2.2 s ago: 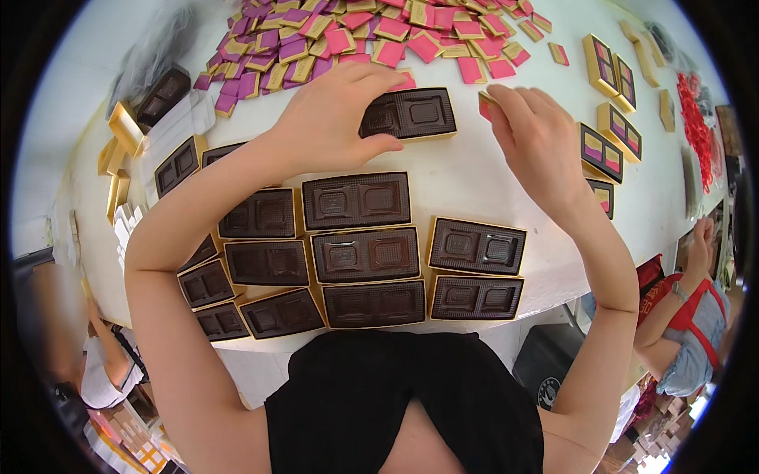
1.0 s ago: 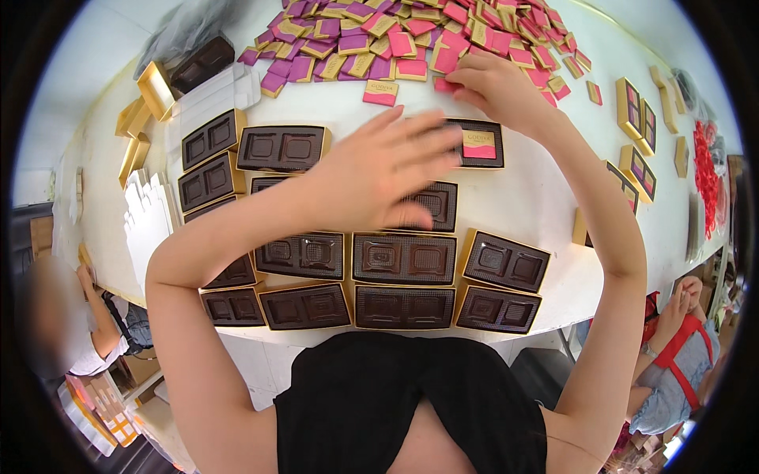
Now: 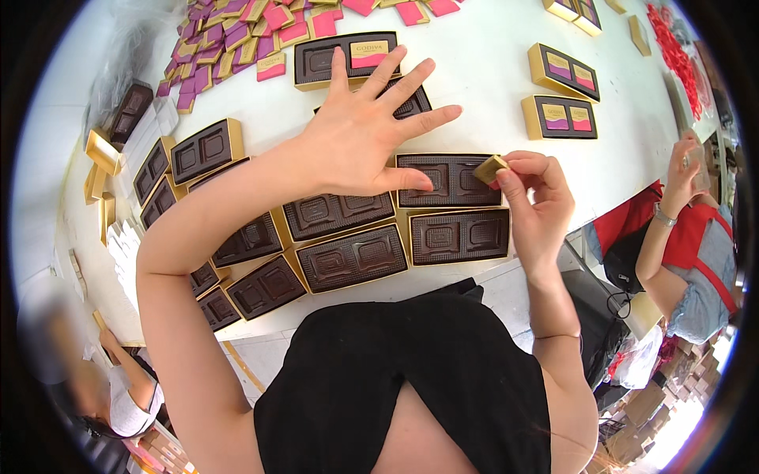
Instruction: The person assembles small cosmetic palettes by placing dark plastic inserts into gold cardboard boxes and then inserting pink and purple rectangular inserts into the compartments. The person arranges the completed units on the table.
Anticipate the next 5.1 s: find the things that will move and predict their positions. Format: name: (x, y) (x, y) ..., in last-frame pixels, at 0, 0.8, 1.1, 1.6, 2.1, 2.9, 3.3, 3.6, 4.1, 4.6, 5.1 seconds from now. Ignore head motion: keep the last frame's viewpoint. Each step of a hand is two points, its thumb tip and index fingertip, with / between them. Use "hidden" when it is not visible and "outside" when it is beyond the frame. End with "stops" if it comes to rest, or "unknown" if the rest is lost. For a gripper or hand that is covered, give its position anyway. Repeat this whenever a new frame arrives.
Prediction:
gold box with dark tray: (346, 59) (348, 65) (344, 55) (342, 40) (351, 37) (345, 40) stops
gold box with dark tray: (382, 107) (380, 114) (372, 101) (369, 80) (367, 81) (364, 79) (364, 81) (369, 80) stops
gold box with dark tray: (448, 180) (448, 170) (424, 144) (396, 127) stops
gold box with dark tray: (459, 236) (459, 236) (440, 191) (421, 181) (427, 177) stops
pink and gold insert: (369, 53) (369, 53) (368, 43) (359, 30) stops
pink and gold insert: (490, 171) (468, 176) (431, 123) (406, 125) (400, 129) stops
pink and gold insert: hidden hidden hidden hidden (443, 8) (407, 68) (390, 61) (396, 61) (406, 62) (400, 62) (394, 63)
pink and gold insert: hidden hidden hidden hidden hidden (433, 7) (433, 7) (433, 7) (433, 7) (445, 3) (460, 44)
left hand: (426, 182)/(456, 112) (424, 142)/(456, 100) (420, 117)/(417, 53) (388, 142)/(397, 65) (392, 134)/(395, 59) (401, 138)/(372, 60) (398, 133)/(368, 58) (396, 130)/(370, 60) (396, 130)/(385, 58) (406, 109)/(429, 66) (393, 90)/(415, 67)
right hand: (500, 170)/(511, 168) (443, 240)/(469, 172) (443, 167)/(436, 116) (430, 162)/(414, 117) (445, 27)/(430, 3) (419, 78)/(413, 57) (422, 80)/(404, 68) (418, 88)/(392, 70) (444, 53)/(415, 43) (440, 13)/(448, 6) (461, 25)/(444, 23)

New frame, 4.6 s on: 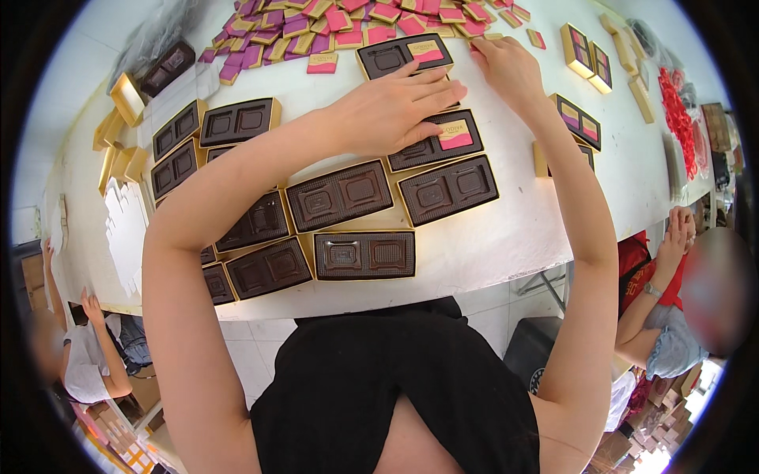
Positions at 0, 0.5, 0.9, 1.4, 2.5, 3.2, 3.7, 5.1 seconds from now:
gold box with dark tray: (404, 57) (404, 57) (404, 57) (403, 53) (414, 43) stops
gold box with dark tray: (415, 97) (413, 97) (413, 96) (418, 94) (431, 78) stops
gold box with dark tray: (434, 141) (434, 141) (433, 140) (434, 140) (446, 121) stops
gold box with dark tray: (448, 190) (448, 190) (448, 190) (447, 189) (454, 176) stops
pink and gold insert: (440, 88) (436, 88) (432, 87) hidden (456, 76) stops
pink and gold insert: (484, 45) (495, 83) (477, 179) hidden hidden (477, 174) stops
purple and gold insert: hidden hidden hidden hidden hidden (377, 38) (411, 39) (399, 44)
purple and gold insert: hidden hidden hidden hidden hidden (364, 73) hidden (418, 75)
left hand: (436, 130)/(464, 97) (427, 111)/(451, 95) (418, 120)/(436, 81) (426, 131)/(448, 87) (274, 36)/(282, 19) (372, 48)/(370, 23) (391, 50)/(378, 34) (375, 68)/(398, 41)
right hand: (476, 53)/(484, 48) (498, 67)/(484, 62) (487, 180)/(496, 176) (457, 225)/(464, 177) (459, 205)/(472, 165) (383, 34)/(380, 26) (418, 29)/(397, 24) (443, 84)/(418, 68)

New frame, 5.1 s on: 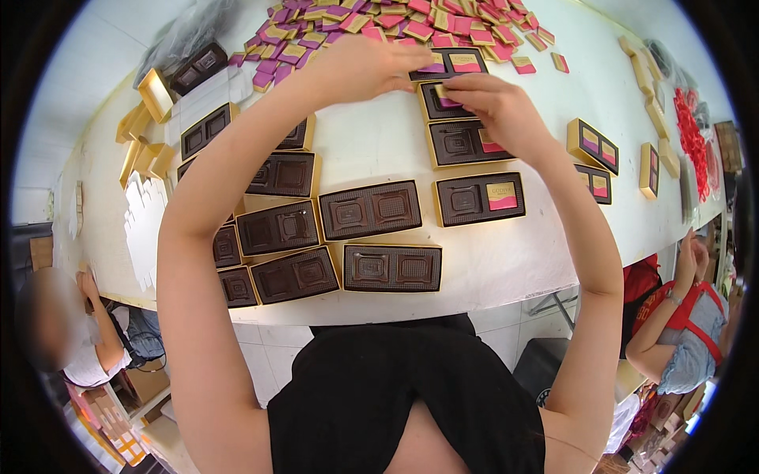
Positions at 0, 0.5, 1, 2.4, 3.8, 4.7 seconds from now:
gold box with dark tray: (448, 64) (451, 65) hidden (454, 83) (519, 127) (562, 89)
gold box with dark tray: (460, 100) (461, 104) (466, 110) (466, 110) (545, 162) (590, 112)
gold box with dark tray: (472, 141) (472, 141) (472, 141) (472, 141) (563, 194) (611, 130)
gold box with dark tray: (480, 198) (480, 198) (480, 198) (480, 198) (591, 201) (629, 133)
pink and gold insert: (465, 63) (465, 63) (465, 63) (465, 63) (534, 120) hidden
pink and gold insert: (491, 141) (491, 141) (491, 141) hidden (574, 180) hidden
pink and gold insert: (485, 99) (485, 99) (485, 99) (485, 99) (556, 152) hidden
purple and gold insert: (432, 64) (436, 67) (436, 67) (436, 67) (508, 133) hidden
purple and gold insert: (448, 96) (445, 104) (453, 112) hidden (541, 173) hidden
purple and gold insert: hidden hidden (441, 91) hidden (557, 207) hidden
purple and gold insert: hidden hidden hidden (466, 170) (589, 214) hidden
left hand: (407, 86)/(430, 61) (418, 74)/(436, 42) (455, 42)/(446, 26) (456, 171)/(475, 163) (531, 215)/(564, 183) (307, 311)/(325, 226)
right hand: (472, 106)/(449, 89) (477, 113)/(448, 95) (437, 86)/(434, 62) (480, 206)/(483, 172) (597, 204)/(598, 174) (456, 174)/(464, 114)

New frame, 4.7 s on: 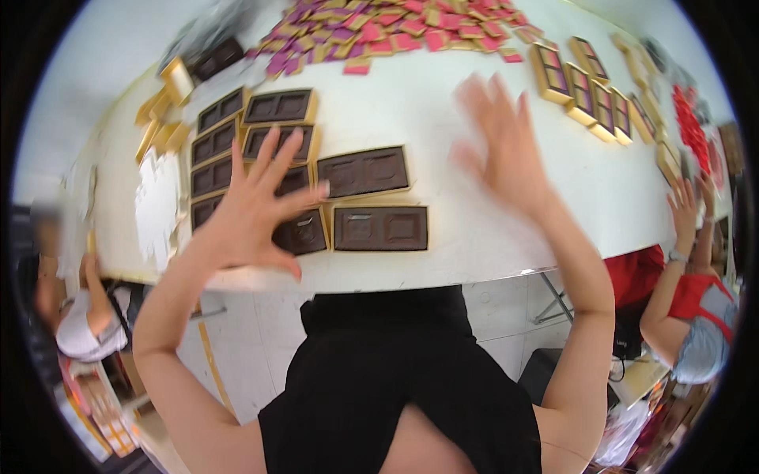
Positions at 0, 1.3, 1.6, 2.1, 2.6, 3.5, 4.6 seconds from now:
gold box with dark tray: (363, 173) (363, 173) (437, 124) (414, 131) stops
gold box with dark tray: (379, 228) (379, 228) (474, 175) (473, 187) stops
gold box with dark tray: (280, 107) (304, 99) stops
gold box with dark tray: (280, 143) (330, 124) (325, 123) (309, 149) (296, 151) (286, 155) (293, 152)
gold box with dark tray: (279, 186) (358, 157) (349, 158) (332, 185) (327, 180) stops
gold box with dark tray: (291, 233) (291, 233) (388, 198) (373, 227) (377, 218) (387, 225) (387, 225)
pink and gold insert: hidden hidden hidden (439, 78) (445, 136) (460, 124) (460, 124)
left hand: (301, 274)/(327, 188) (351, 159)/(345, 96) (405, 221)/(432, 143) (387, 246)/(412, 179) (394, 228)/(405, 160) (403, 229)/(405, 157) (398, 228)/(399, 155)
right hand: (452, 149)/(458, 93) (463, 74)/(461, 58) (449, 210)/(452, 144) (443, 83)/(428, 65) (454, 129)/(443, 106) (447, 112)/(423, 107) (441, 148)/(398, 131)

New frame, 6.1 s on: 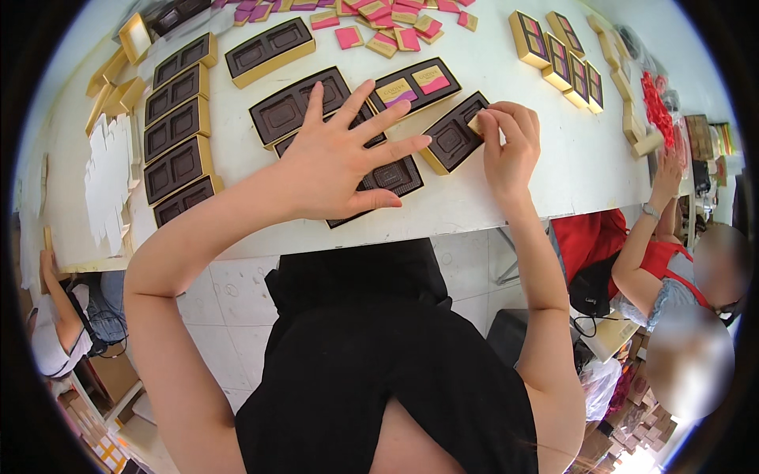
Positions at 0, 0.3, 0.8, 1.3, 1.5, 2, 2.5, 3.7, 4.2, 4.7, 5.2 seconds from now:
gold box with dark tray: (414, 89) (414, 89) (414, 89) (414, 89) (414, 89) (401, 81) (536, 80) stops
gold box with dark tray: (458, 132) (450, 127) (448, 133) (438, 125) (440, 126) (431, 129) (539, 115) stops
gold box with dark tray: (269, 51) (269, 51) (269, 51) (269, 51) (269, 51) (269, 51) (273, 51) (297, 61) (305, 61) (274, 64) (252, 58)
gold box with dark tray: (300, 107) (305, 107) (279, 96) (279, 96) (279, 96) (278, 95) (292, 76) (290, 86) stops
gold box with dark tray: (332, 142) (334, 142) (301, 132) (301, 132) (301, 132) (309, 120) (316, 108) (327, 118) (332, 123) (336, 125) (337, 119)
gold box with dark tray: (370, 190) (370, 190) (370, 190) (370, 190) (370, 190) (370, 190) (357, 160) (366, 164) stops
pink and gold insert: (478, 123) (466, 111) (451, 116) (451, 116) hidden hidden hidden hidden hidden hidden hidden
purple and gold insert: hidden hidden outside (406, 67) (415, 129) hidden hidden hidden hidden hidden hidden
purple and gold insert: hidden hidden hidden hidden hidden hidden hidden outside (305, 10) (235, 75) (234, 63)
right hand: (479, 117)/(484, 112) (465, 173)/(469, 122) outside (417, 55)/(389, 54) (422, 129)/(406, 110) (393, 131)/(382, 82) (515, 63)/(519, 39) (312, 5)/outside (329, 16)/(316, 8) (289, 66)/(260, 70) (290, 2)/outside

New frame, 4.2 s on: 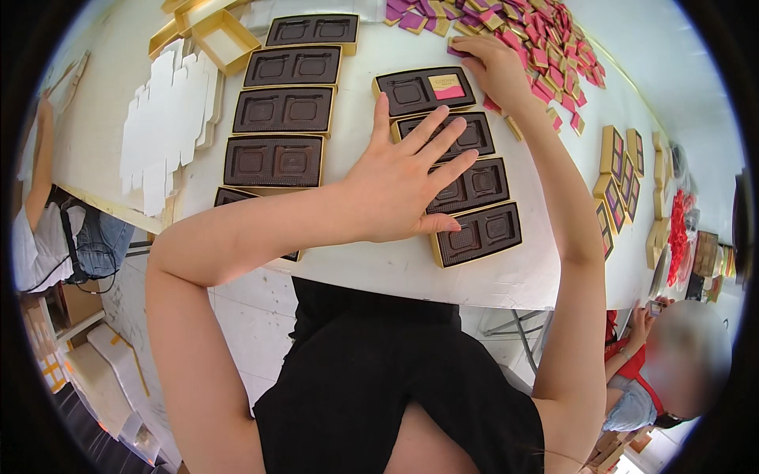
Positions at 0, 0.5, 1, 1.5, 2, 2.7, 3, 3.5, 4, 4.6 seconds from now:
gold box with dark tray: (425, 90) (418, 91) (418, 84) (418, 84) (417, 77) (415, 75) stops
gold box with dark tray: (444, 137) (442, 136) (442, 130) (442, 120) (439, 117) (431, 121) (428, 122) (423, 119) (423, 116) (423, 112)
gold box with dark tray: (463, 186) (461, 187) (461, 179) (463, 168) (465, 170) (468, 173) (468, 173) (468, 173) (468, 173) (463, 168)
purple and gold insert: (459, 47) (395, 92) (401, 79) stops
purple and gold insert: hidden hidden (438, 21) (471, 115) (467, 121) (460, 117) (456, 115) (450, 112) stops
pink and gold insert: hidden hidden hidden hidden (520, 85) (522, 94) (414, 123) stops
purple and gold insert: hidden hidden hidden hidden hidden hidden hidden hidden (460, 23) (479, 163)
left hand: (454, 224)/(468, 153) (451, 225)/(470, 156) (452, 212)/(470, 144) (457, 196)/(461, 149) (443, 170)/(466, 119) (469, 177)/(460, 102) (387, 150)/(408, 76) (384, 153)/(400, 98) (395, 147)/(424, 99) (417, 209)/(462, 159)
right hand: (465, 58)/(457, 44) (429, 99)/(403, 90) (435, 24)/(434, 10) (501, 120)/(479, 112) (520, 87)/(523, 65) (512, 87)/(517, 72) (414, 131)/(423, 118) (449, 38)/(440, 26) (456, 26)/(451, 15) (488, 201)/(481, 158)

